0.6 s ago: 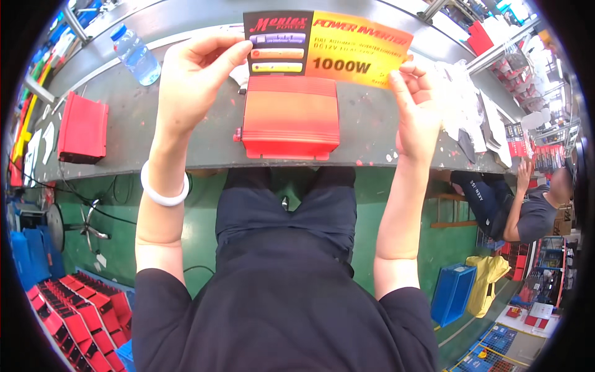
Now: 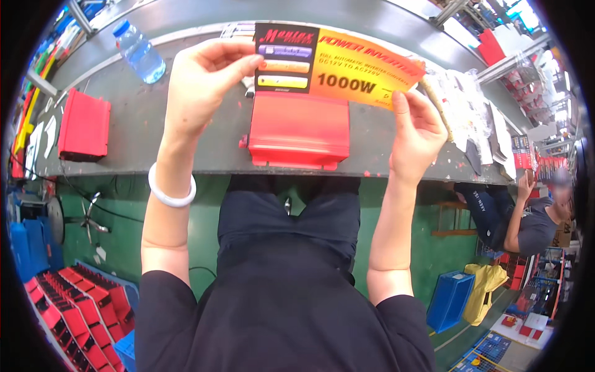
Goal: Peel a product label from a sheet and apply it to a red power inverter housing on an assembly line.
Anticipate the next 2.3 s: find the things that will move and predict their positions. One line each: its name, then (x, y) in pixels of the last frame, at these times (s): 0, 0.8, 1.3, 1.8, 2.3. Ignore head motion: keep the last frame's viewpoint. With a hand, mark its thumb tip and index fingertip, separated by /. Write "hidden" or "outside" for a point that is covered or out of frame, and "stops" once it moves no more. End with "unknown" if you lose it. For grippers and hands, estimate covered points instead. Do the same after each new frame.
black and yellow power inverter label: (335, 63) (307, 122) (311, 107) (321, 71) (317, 61)
left hand: (256, 59)/(258, 48) (250, 116)/(251, 116) (258, 105)/(259, 107) (259, 73)/(258, 67) (257, 65)/(254, 56)
right hand: (391, 97)/(397, 91) (355, 141)/(359, 141) (369, 126)/(371, 122) (382, 97)/(388, 85) (406, 91)/(415, 68)

